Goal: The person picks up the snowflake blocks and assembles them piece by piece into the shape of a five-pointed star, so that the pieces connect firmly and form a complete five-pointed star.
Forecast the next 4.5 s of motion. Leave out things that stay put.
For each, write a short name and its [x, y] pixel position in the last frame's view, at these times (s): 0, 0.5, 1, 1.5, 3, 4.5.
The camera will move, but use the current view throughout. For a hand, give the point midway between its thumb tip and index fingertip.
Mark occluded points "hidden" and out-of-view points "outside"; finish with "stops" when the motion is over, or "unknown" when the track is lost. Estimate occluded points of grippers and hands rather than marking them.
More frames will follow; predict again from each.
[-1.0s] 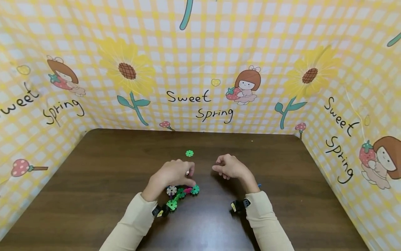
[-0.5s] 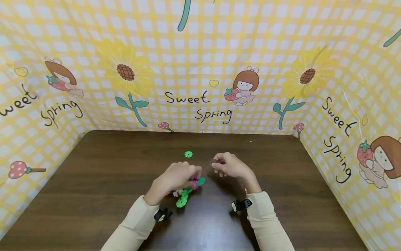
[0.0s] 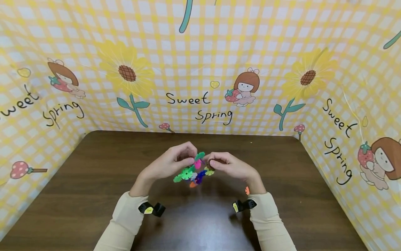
blue, orange and yellow snowflake segment: [247, 190] [247, 190] [247, 190] [247, 190] [250, 189] [215, 153]
brown snowflake piece: [209, 165] [205, 160] [204, 158] [205, 157] [203, 160] [202, 156]
left hand: [189, 158] [190, 150] [193, 150] [194, 152] [193, 158] [192, 156]
right hand: [199, 163] [199, 163] [198, 162] [200, 161] [241, 187] [210, 153]

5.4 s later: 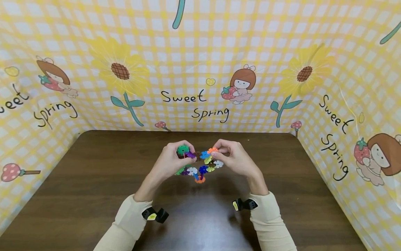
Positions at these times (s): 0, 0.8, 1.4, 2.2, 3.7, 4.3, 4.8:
multicolored snowflake block assembly: [196, 167] [181, 174] [182, 166] [188, 173] [198, 170] stops
light green snowflake piece: hidden hidden hidden [193, 139] [203, 155] stops
blue, orange and yellow snowflake segment: [211, 153] [187, 154] [177, 147] [181, 151] [188, 148] stops
left hand: [189, 155] [179, 158] [176, 146] [182, 152] [189, 151] stops
right hand: [205, 154] [185, 147] unknown

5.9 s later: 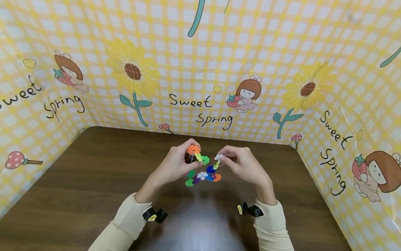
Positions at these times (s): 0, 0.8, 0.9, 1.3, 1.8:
blue, orange and yellow snowflake segment: [194, 151] [192, 154] [191, 153] [194, 150] [204, 144]
left hand: [194, 157] [194, 161] [194, 161] [193, 160] [181, 157]

